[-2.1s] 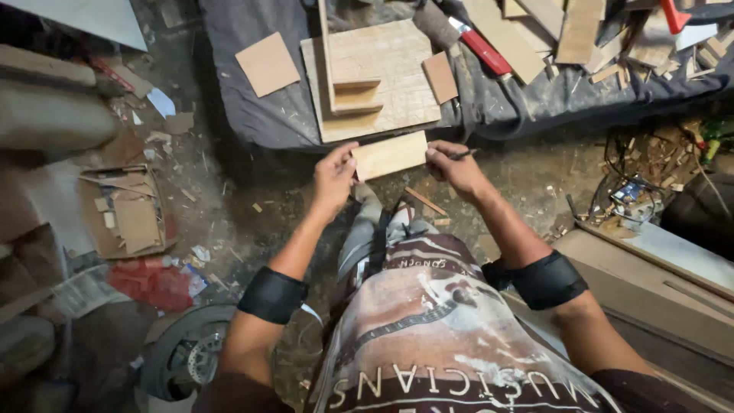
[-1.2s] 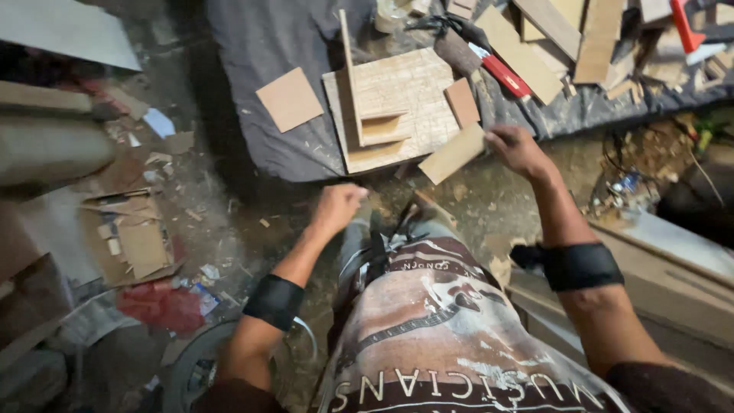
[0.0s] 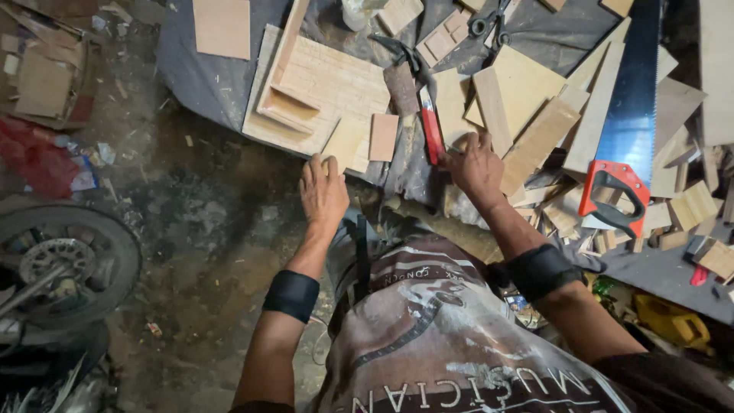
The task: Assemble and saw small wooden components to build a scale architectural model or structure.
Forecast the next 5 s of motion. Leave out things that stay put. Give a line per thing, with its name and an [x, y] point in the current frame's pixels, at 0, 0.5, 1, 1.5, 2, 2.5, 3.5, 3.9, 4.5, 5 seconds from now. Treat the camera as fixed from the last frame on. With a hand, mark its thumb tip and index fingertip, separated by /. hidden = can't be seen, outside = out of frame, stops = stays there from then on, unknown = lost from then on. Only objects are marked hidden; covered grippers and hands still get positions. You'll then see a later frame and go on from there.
short pale wooden slat: [343, 145] [358, 138] [348, 143] [349, 138] stops
long pale plywood strip: [452, 110] [450, 111] [434, 153] [370, 160] stops
left hand: [343, 179]/[331, 160] [352, 167]/[350, 143] [342, 174]/[343, 148] [339, 178]/[344, 150] [337, 180]/[346, 149] [338, 180]/[346, 150] [338, 179]/[347, 149] [334, 183]/[348, 149] [336, 182]/[348, 149] [354, 175]/[349, 151]
right hand: [443, 156]/[469, 139] [446, 150]/[465, 141] [449, 201]/[461, 166] [376, 203]/[372, 158] [379, 202]/[373, 157] [378, 204]/[374, 156] [380, 201]/[374, 156] [381, 201]/[375, 155] [381, 201]/[375, 156] [379, 202]/[370, 167]

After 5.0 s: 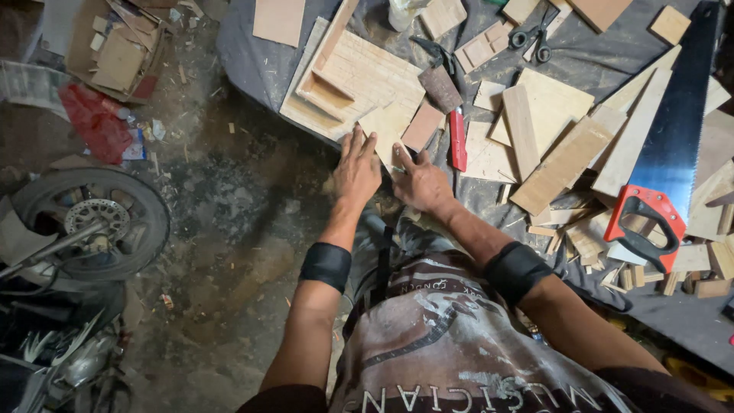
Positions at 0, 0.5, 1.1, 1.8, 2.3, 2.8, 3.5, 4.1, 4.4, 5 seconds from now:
black pen: [432, 143] [427, 141] [421, 137] [410, 144] [417, 140] [412, 140] [394, 124] [394, 123] [398, 128] [405, 139]
right hand: [395, 188]/[391, 150] [435, 126]/[431, 129] [423, 141]/[425, 131] [416, 160]/[405, 137] [416, 150]/[408, 146] [414, 148]/[403, 135] [402, 132]/[394, 122] [402, 129]/[394, 118] [417, 140]/[406, 136] [416, 151]/[404, 139]

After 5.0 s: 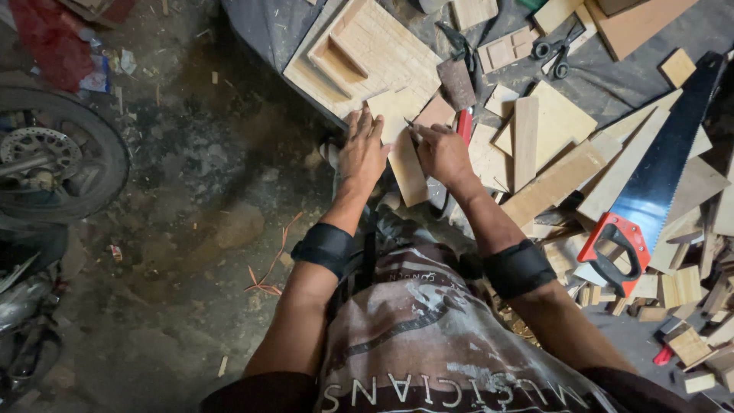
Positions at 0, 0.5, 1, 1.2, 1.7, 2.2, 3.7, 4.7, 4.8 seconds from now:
short pale wooden slat: [383, 104] [382, 107] [387, 108] [367, 126] [373, 134] [380, 126] [391, 107] [396, 106] [390, 114]
long pale plywood strip: [399, 149] [399, 149] [401, 140] [491, 108] [543, 108] [532, 99] [399, 150] [407, 135] [434, 128]
black pen: [416, 128] [425, 154] [437, 135] [515, 138] [564, 134] [555, 130] [419, 141] [489, 131] [489, 131]
left hand: [392, 149]/[380, 117] [393, 147]/[379, 116] [385, 143]/[380, 115] [346, 144]/[346, 140] [359, 148]/[358, 134] [352, 137]/[342, 121] [393, 151]/[380, 115] [365, 146]/[384, 113] [367, 145]/[382, 110]
right hand: [425, 143]/[415, 128] [428, 162]/[425, 156] [402, 178]/[425, 135] [481, 161]/[506, 138] [522, 145]/[572, 123] [523, 145]/[568, 119] [425, 159]/[425, 141] [409, 185]/[425, 155] [438, 181]/[463, 141]

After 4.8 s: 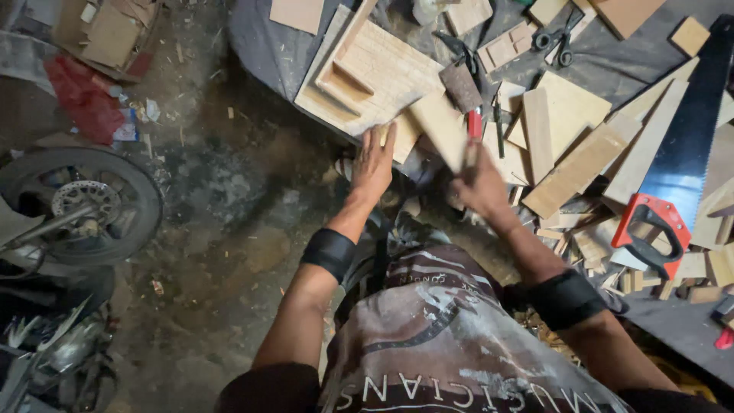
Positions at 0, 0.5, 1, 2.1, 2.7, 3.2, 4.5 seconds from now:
short pale wooden slat: [400, 126] [421, 131] [396, 94] [344, 89] stops
long pale plywood strip: [445, 133] [512, 114] stops
left hand: [381, 158]/[392, 123] [415, 167]/[410, 146] [370, 148]/[373, 126] [318, 71]/[313, 58] [314, 70]/[317, 63] [316, 71]/[317, 62] [315, 64]/[316, 59]
right hand: [455, 184]/[475, 141] [463, 151]/[470, 131] [401, 128]/[412, 94] [362, 108]/[369, 103] [368, 105]/[373, 104] stops

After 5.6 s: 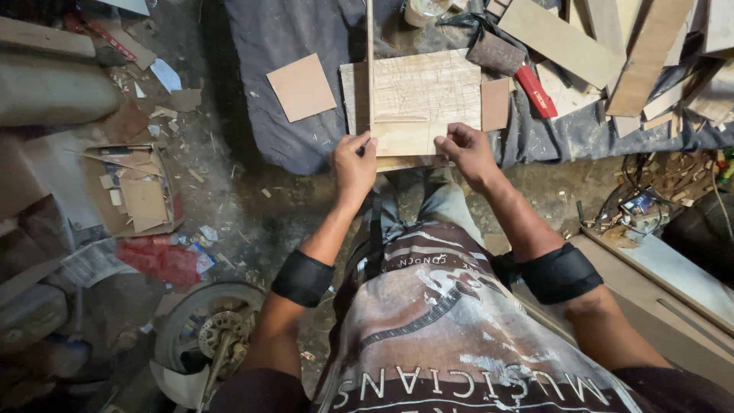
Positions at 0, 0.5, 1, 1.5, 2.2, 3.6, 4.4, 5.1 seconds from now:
black pen: hidden hidden hidden hidden [569, 69] [470, 134] stops
left hand: [374, 140]/[369, 133] [374, 139]/[368, 133] [372, 140]/[367, 135] [378, 143]/[377, 133] [395, 138]/[379, 133] stops
right hand: [438, 138]/[436, 135] [439, 139]/[436, 136] [492, 114]/[496, 109] [560, 84]/[559, 84] [563, 106]/[561, 94] [450, 136]/[448, 128] stops

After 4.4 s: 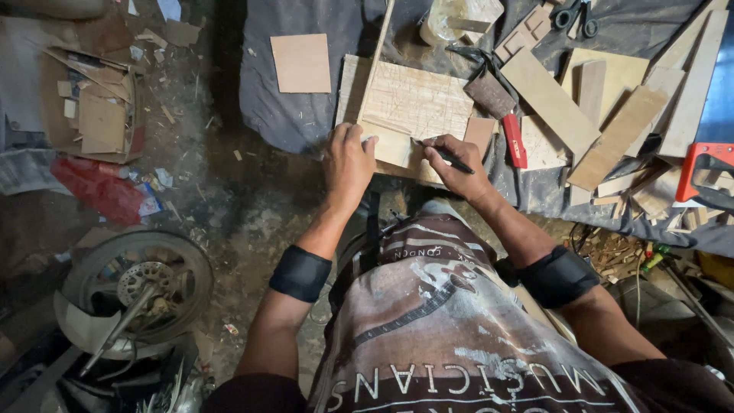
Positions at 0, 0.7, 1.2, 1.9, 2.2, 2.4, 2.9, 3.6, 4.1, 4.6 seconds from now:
short pale wooden slat: [392, 147] [391, 146] [395, 146] [398, 131] [394, 121] [395, 126] [392, 134] stops
black pen: [446, 156] [444, 154] [456, 150] [458, 137] [454, 131] [454, 139] [451, 145] stops
left hand: [375, 140]/[361, 131] [375, 140]/[361, 132] [375, 140]/[361, 132] [360, 131]/[358, 116] [349, 116]/[354, 105] [351, 121]/[355, 111] [352, 129]/[354, 121] [354, 130]/[354, 121] [352, 125]/[352, 116] [353, 125]/[352, 115]
right hand: [428, 151]/[429, 145] [427, 150]/[427, 145] [437, 143]/[435, 136] [432, 138]/[437, 123] [429, 128]/[433, 114] [429, 136]/[433, 121] [425, 143]/[431, 128] stops

